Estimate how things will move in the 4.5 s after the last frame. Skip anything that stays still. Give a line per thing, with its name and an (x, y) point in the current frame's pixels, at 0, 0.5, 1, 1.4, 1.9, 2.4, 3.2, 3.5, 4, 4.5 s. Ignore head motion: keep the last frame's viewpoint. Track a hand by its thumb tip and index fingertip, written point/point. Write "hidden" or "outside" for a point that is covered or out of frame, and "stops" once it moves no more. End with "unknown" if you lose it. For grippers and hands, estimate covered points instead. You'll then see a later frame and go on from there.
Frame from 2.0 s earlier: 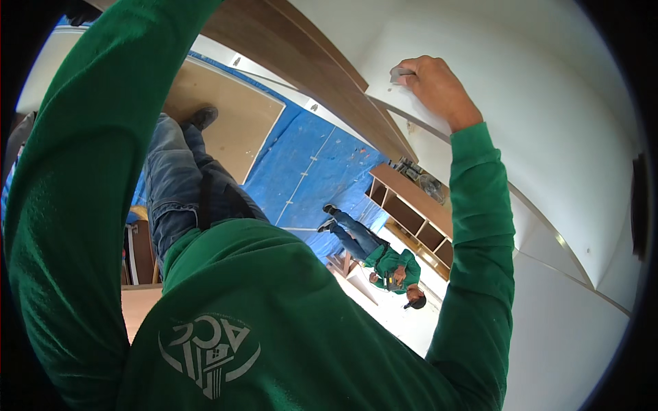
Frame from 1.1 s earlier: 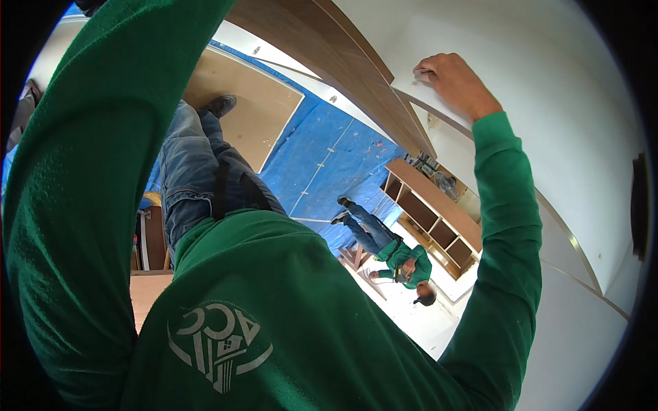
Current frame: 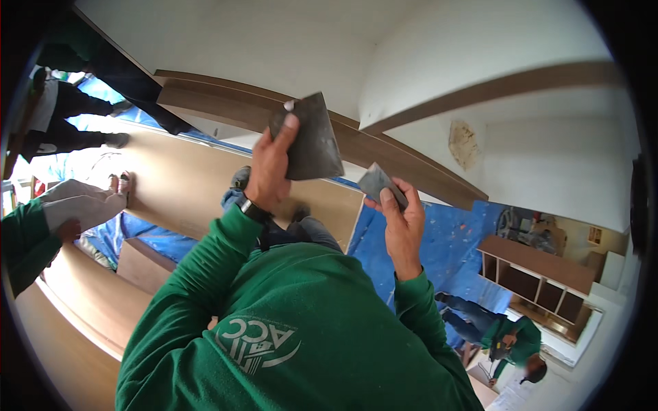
large dark metal scraper: (311, 141) (337, 180) (349, 203) (358, 235) (344, 220) (382, 162) (385, 76) (408, 81) (519, 70) (507, 80)
small gray putty knife: (381, 187) (372, 200) (385, 232) (419, 229) (447, 225) (457, 217) (451, 208) (465, 213) (527, 200) (536, 131)
left hand: (294, 117)/(304, 116) (338, 178)/(326, 150) (339, 194)/(334, 163) (355, 231)/(352, 192) (339, 219)/(337, 201) (379, 167)/(379, 145) (382, 87)/(393, 73) (410, 97)/(417, 78) (513, 91)/(519, 40) (513, 97)/(519, 78)
right hand: (386, 192)/(386, 181) (378, 229)/(376, 207) (396, 219)/(375, 215) (392, 202)/(381, 204) (455, 226)/(449, 222) (463, 218)/(464, 212) (450, 214)/(457, 193) (462, 219)/(468, 199) (526, 205)/(534, 183) (542, 135)/(539, 117)

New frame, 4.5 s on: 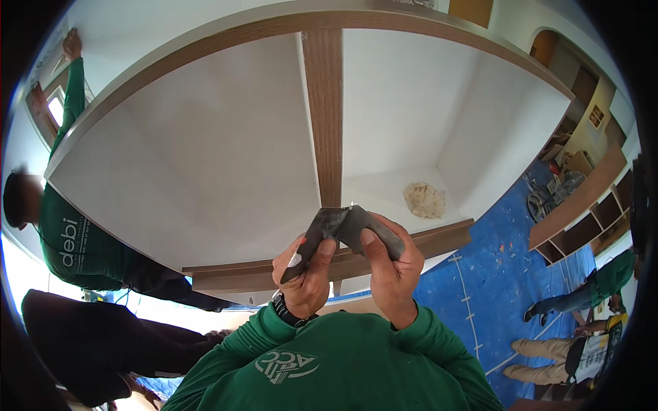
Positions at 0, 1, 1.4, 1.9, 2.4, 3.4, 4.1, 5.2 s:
large dark metal scraper: (314, 239) (176, 35) stops
small gray putty knife: (367, 232) (348, 74) (344, 60) (349, 58) (365, 54) (365, 61) (364, 60) (338, 72)
left hand: (326, 241)/(322, 227) outside/(174, 21) outside/(170, 23) outside/(168, 24) outside/(166, 21) (152, 2)/(165, 18) stops
right hand: (370, 232)/(368, 217) (351, 92)/(333, 66) (352, 77)/(332, 53) (361, 72)/(339, 45) (372, 69)/(357, 44) (368, 77)/(355, 53) (375, 75)/(360, 42) (336, 78)/(340, 41)

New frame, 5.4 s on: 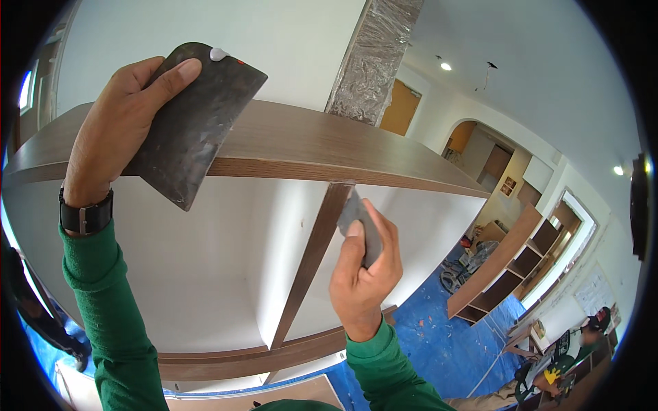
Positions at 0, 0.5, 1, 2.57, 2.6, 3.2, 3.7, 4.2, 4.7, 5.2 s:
small gray putty knife: (359, 224) (347, 222) (343, 220) (381, 172) (380, 171) (373, 170) (370, 175) (367, 179) (372, 180) (363, 181)
left hand: (193, 61)/(188, 86) (198, 63)/(190, 89) (197, 60)/(186, 96) (196, 63)/(183, 93) (196, 63)/(183, 92) (196, 62)/(183, 91) (196, 65)/(182, 94) stops
right hand: (356, 228)/(365, 201) (347, 226)/(357, 200) (344, 224)/(351, 197) (375, 180)/(379, 169) (373, 180)/(376, 169) (368, 181)/(373, 168) (365, 176)/(371, 166) (368, 177)/(372, 171) (368, 181)/(375, 174) (364, 181)/(368, 177)

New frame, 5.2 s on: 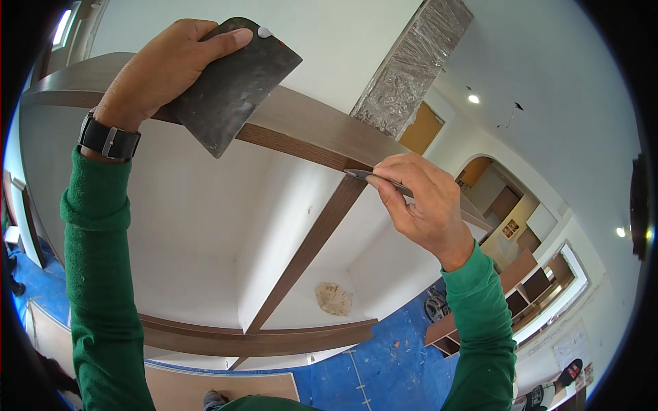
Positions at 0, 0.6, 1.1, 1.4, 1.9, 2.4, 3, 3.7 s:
large dark metal scraper: (232, 85) (220, 78) (251, 321) (235, 328) (225, 342) (212, 362) (250, 364) (195, 352)
small gray putty knife: (378, 179) (405, 267) (311, 336) (282, 351) (272, 383) (266, 399) (282, 385) (294, 384)
left hand: (248, 33)/(224, 60) outside/(217, 2) (244, 317)/(235, 301) (232, 329)/(216, 310) (218, 338)/(211, 321) (210, 363)/(209, 350) (250, 368)/(248, 356) (196, 352)/(190, 347)
right hand: (379, 180)/(385, 175) (395, 270)/(405, 263) (313, 340)/(313, 330) (282, 358)/(278, 343) (281, 372)/(272, 370) (273, 394)/(268, 396) (284, 384)/(279, 381) (297, 383)/(297, 383)

